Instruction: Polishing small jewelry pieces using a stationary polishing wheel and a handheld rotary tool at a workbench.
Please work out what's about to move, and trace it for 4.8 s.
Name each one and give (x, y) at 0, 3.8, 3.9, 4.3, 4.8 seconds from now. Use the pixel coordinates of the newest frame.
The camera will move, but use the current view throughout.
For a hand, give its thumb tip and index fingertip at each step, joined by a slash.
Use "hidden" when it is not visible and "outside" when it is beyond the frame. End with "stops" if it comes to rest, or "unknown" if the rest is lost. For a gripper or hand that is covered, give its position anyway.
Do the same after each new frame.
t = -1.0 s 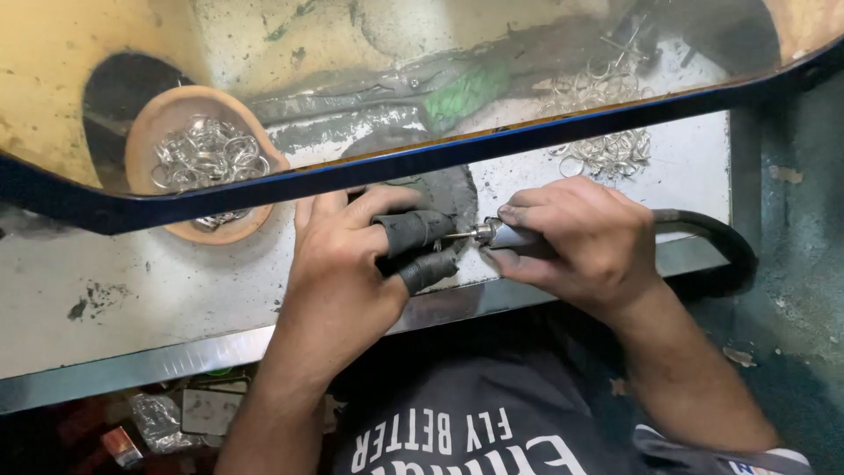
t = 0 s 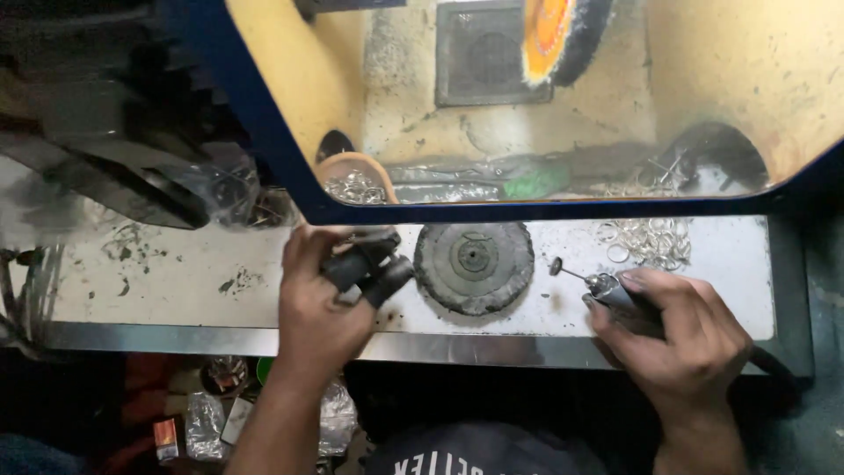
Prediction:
rotary tool handpiece: (622, 301) (831, 408) (784, 399) (565, 390) (525, 387)
small dark polishing wheel bit: (558, 267) outside (808, 409) (557, 383) (505, 377)
dark rubber finger guard: (356, 261) hidden hidden (423, 341) (436, 342)
dark rubber finger guard: (388, 281) hidden hidden (460, 369) (461, 374)
right hand: (593, 296)/(631, 282) (815, 432)/outside (788, 414)/(839, 398) (517, 391)/(542, 351) (486, 385)/(502, 352)

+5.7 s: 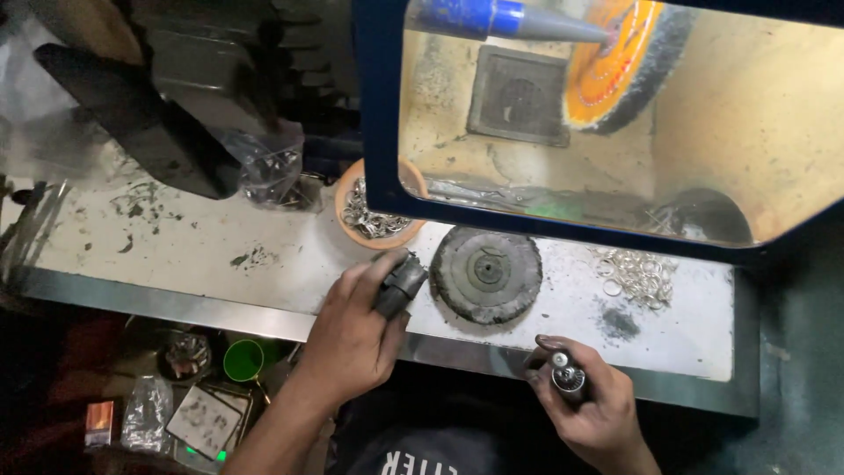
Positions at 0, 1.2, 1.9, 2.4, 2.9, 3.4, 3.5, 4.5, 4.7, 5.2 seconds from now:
rotary tool handpiece: (568, 381) (545, 376) (507, 381) (492, 343) (494, 333) (477, 341) (472, 341) (469, 337) (469, 338) (476, 343)
black-handled chuck key: hidden hidden hidden (732, 272) (797, 321) (585, 344) (554, 342) (547, 342) (548, 350) (542, 337)
small dark polishing wheel bit: (559, 360) (539, 360) (486, 354) (460, 297) (465, 282) (469, 288) (471, 289) (476, 290) (484, 298) (481, 277)
dark rubber finger guard: (400, 284) (398, 268) stops
left hand: (405, 317)/(402, 257) (424, 320)/(391, 307) (497, 397)/(517, 357) (527, 366)/(544, 304) (494, 333)/(536, 279) (463, 306)/(505, 344) (460, 305)/(502, 343) (461, 311)/(504, 347) (478, 323)/(498, 352) (488, 302)/(494, 337)
right hand: (534, 378)/(546, 342) (544, 353)/(528, 376) (539, 408)/(565, 355) (717, 260)/(727, 244) (774, 311)/(810, 299) (563, 353)/(582, 333) (531, 352)/(544, 331) (531, 358)/(528, 320) (532, 364)/(524, 319) (516, 342)/(502, 314)

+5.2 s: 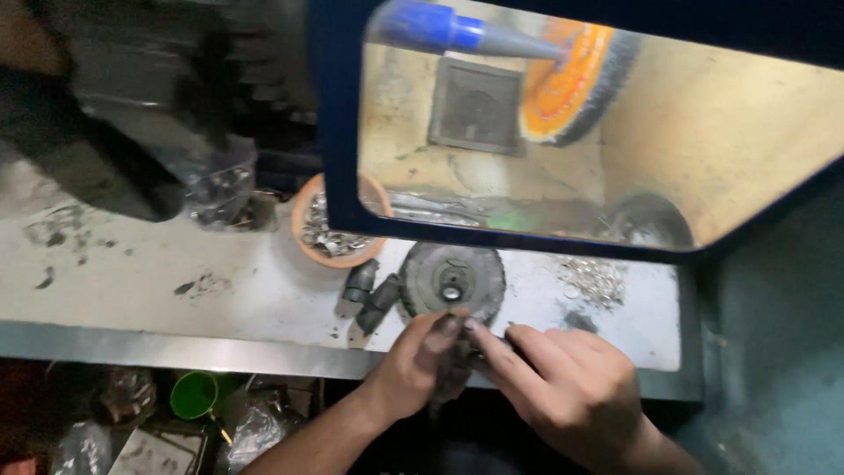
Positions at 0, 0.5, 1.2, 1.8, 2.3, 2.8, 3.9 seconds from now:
rotary tool handpiece: (451, 360) (454, 354) (455, 355) (463, 361) (477, 389) (507, 409) (466, 359)
black-handled chuck key: (517, 351) (521, 352) (519, 348) (555, 323) stops
small dark polishing wheel bit: (452, 292) (459, 307) (467, 313) (478, 336) (492, 379) (715, 400) hidden
left hand: (461, 317)/(468, 352) (471, 333)/(471, 368) (477, 340)/(468, 377) (498, 381)/(482, 382) (528, 426)/(502, 410) (541, 426)/(520, 409) (431, 404)/(430, 319)
right hand: (492, 359)/(477, 330) (547, 364)/(522, 327) (525, 374)/(523, 355) (543, 332)/(561, 319) (504, 383)/(486, 357) (698, 412)/(686, 383) (474, 405)/(465, 357)

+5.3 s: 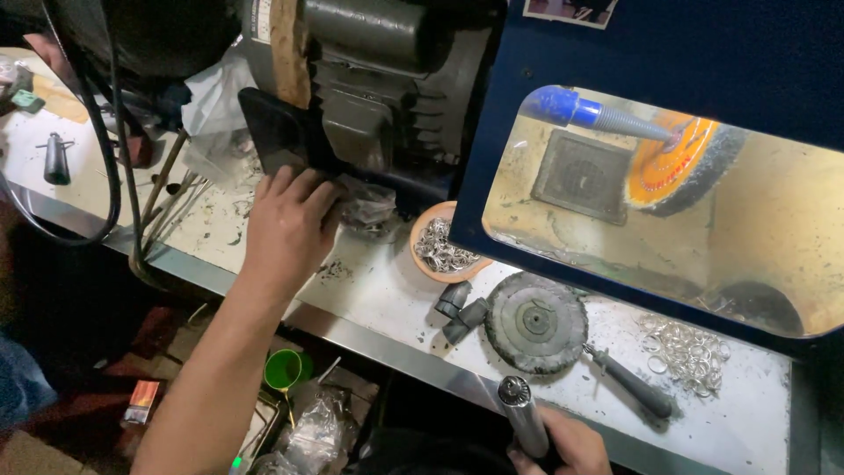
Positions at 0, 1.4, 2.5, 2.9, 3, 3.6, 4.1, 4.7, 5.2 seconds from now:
rotary tool handpiece: (524, 414) (515, 422) (505, 424) (503, 426) (504, 426) (499, 426) stops
clear plastic bag of bits: (365, 206) (356, 228) (359, 214) (366, 221) (367, 222) (366, 218) (361, 217) (357, 199) (371, 203)
left hand: (341, 202)/(336, 191) (339, 219)/(352, 214) (328, 215)/(355, 217) (351, 216)/(347, 229) (344, 216)/(353, 225) (364, 208)/(351, 205) (337, 203)/(347, 197) (292, 177)/(289, 182) (328, 255)/(319, 243)
right hand: (512, 453)/(518, 404) (508, 457)/(512, 406) (502, 460)/(508, 413) (501, 457)/(506, 412) (500, 456)/(505, 412) (497, 450)/(505, 410) (498, 453)/(504, 412) stops

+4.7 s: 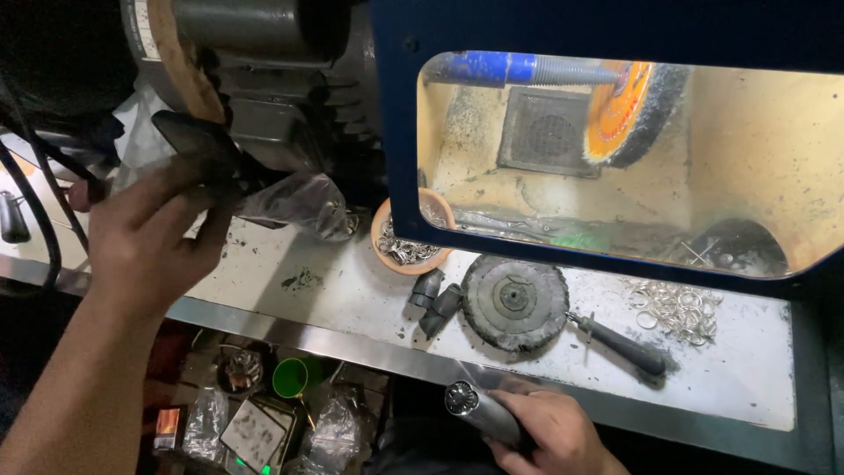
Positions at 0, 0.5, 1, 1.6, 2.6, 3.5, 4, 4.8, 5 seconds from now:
rotary tool handpiece: (481, 412) (487, 412) (481, 403) (503, 380) (511, 376) (493, 371) (471, 354) (487, 366) (490, 366)
black-handled chuck key: (622, 346) (622, 346) (622, 346) (622, 346) (622, 346) (622, 346) (614, 340) (545, 376) (542, 381)
silver wire brush bit: hidden hidden hidden (362, 286) (475, 302) (463, 324) (449, 302) (485, 338) (489, 336)
clear plastic bag of bits: (301, 203) (309, 207) (294, 173) (295, 195) stops
left hand: (226, 193)/(221, 200) (276, 268)/(261, 259) (339, 227)/(345, 196) (386, 302)/(360, 265) (481, 321)/(457, 307) (461, 342)/(499, 369) (447, 319)/(484, 358) (482, 345)/(510, 389) (483, 347)/(518, 381)
right hand: (488, 436)/(490, 394) (490, 439)/(490, 394) (484, 432)/(476, 387) (514, 423)/(510, 372) (514, 417)/(514, 369) (496, 420)/(511, 398) (613, 362)/(628, 336) (568, 396)/(566, 378) (568, 404)/(561, 386)

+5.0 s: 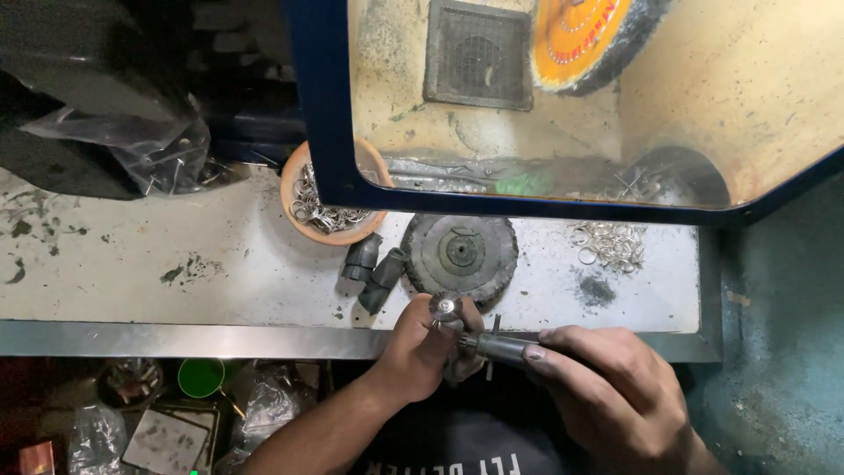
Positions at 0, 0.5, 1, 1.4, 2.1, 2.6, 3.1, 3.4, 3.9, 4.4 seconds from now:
rotary tool handpiece: (451, 340) (455, 342) (453, 344) (457, 340) (472, 363) (480, 371) (478, 375) (486, 368) (477, 375) (489, 369)
black-handled chuck key: (512, 350) (522, 355) (535, 354) (532, 351) (549, 371) (544, 376) (553, 376) (553, 376) (550, 373) (543, 379)
silver wire brush bit: (446, 307) (447, 320) (441, 323) (444, 319) (465, 347) (475, 365) (480, 372) (486, 363) (482, 374) (497, 367)
left hand: (447, 325)/(479, 347) (463, 329)/(474, 360) (469, 327)/(478, 368) (471, 316)/(486, 363) (503, 356)/(478, 375) (509, 367)/(482, 378) (519, 378)/(488, 381) (525, 367)/(490, 379) (510, 370)/(490, 377) (522, 369)/(491, 373)
right hand: (542, 369)/(535, 353) (565, 379)/(546, 344) (576, 376)/(562, 346) (569, 373)/(554, 342) (548, 409)/(560, 373) (537, 400)/(550, 373) (558, 401)/(569, 381) (550, 404)/(563, 371) (544, 391)/(553, 365) (540, 386)/(545, 368)

